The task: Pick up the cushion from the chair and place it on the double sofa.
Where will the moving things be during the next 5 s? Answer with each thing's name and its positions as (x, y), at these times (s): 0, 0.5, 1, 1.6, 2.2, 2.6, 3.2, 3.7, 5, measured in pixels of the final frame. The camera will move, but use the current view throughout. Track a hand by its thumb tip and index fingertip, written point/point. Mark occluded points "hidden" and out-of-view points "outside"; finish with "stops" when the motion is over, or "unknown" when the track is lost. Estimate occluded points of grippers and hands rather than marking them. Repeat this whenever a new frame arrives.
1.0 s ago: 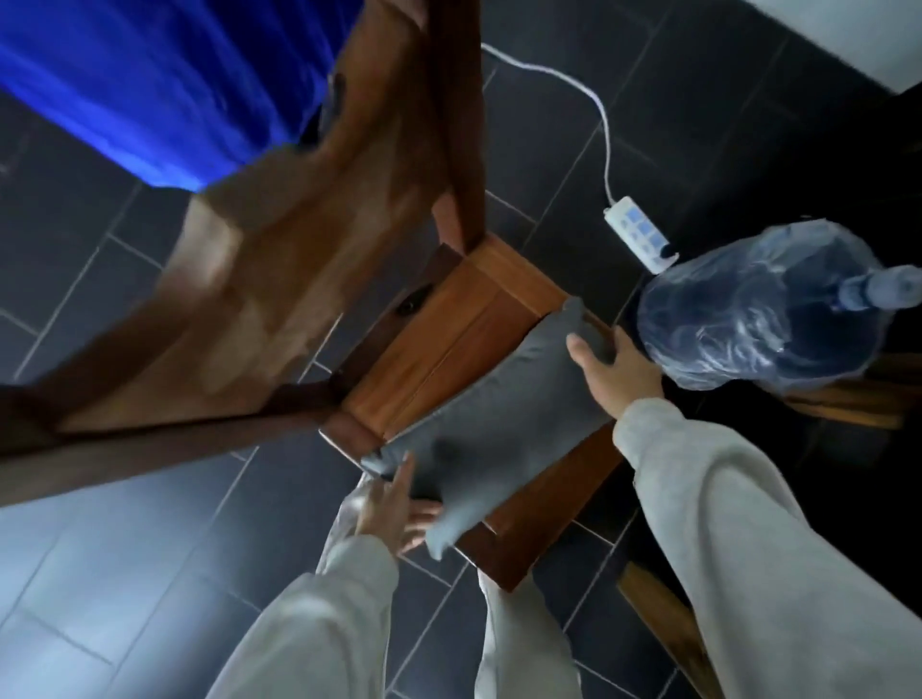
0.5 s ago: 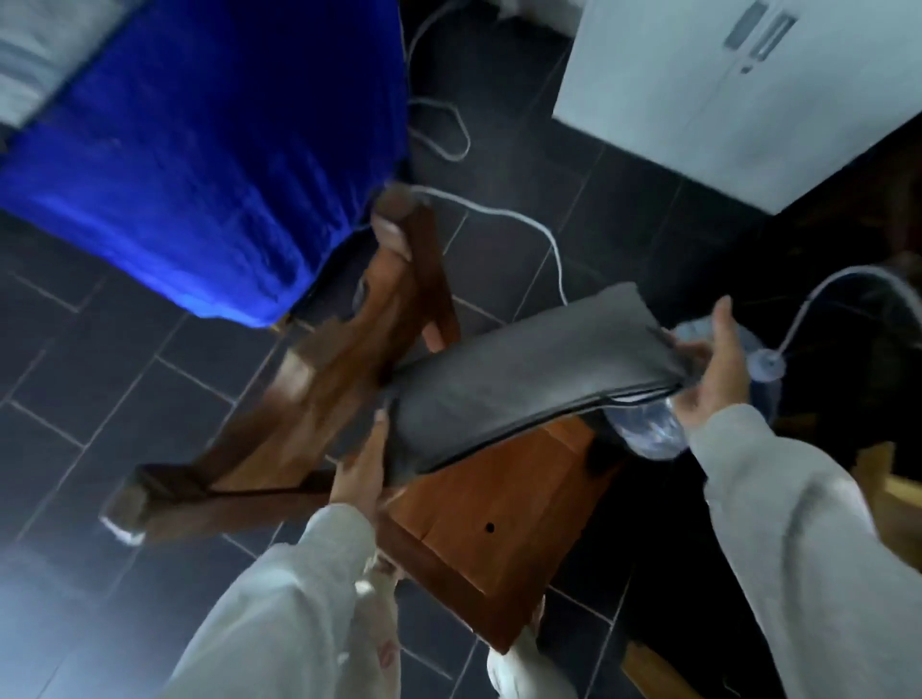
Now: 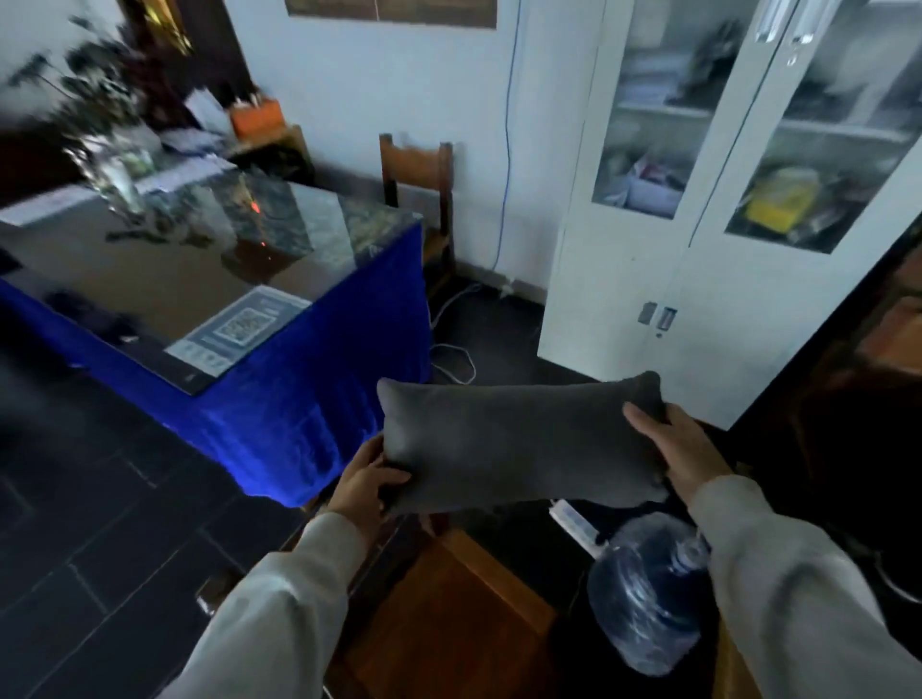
dark gray rectangular cushion: (521, 444) (226, 455) outside hidden hidden hidden hidden hidden hidden
left hand: (410, 485)/(402, 435) (24, 500)/(41, 481) unknown
right hand: (621, 413)/(624, 409) (340, 401)/(395, 350) outside unknown

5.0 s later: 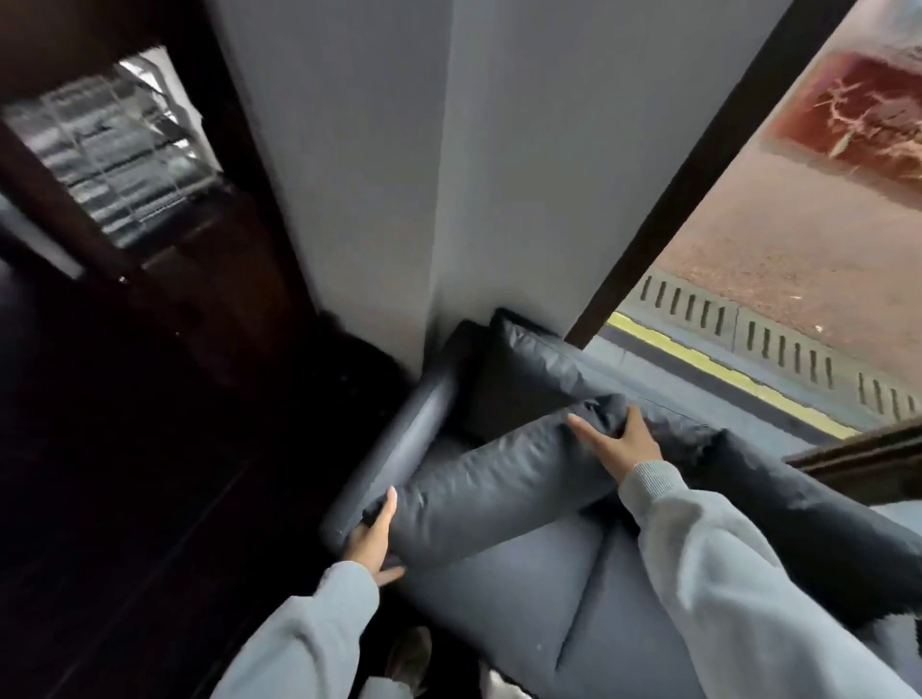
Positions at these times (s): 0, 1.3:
dark gray rectangular cushion: (504, 486) (420, 487)
left hand: (395, 489)/(392, 512) (381, 532)/(375, 541)
right hand: (565, 416)/(599, 419) (444, 430)/(467, 431)

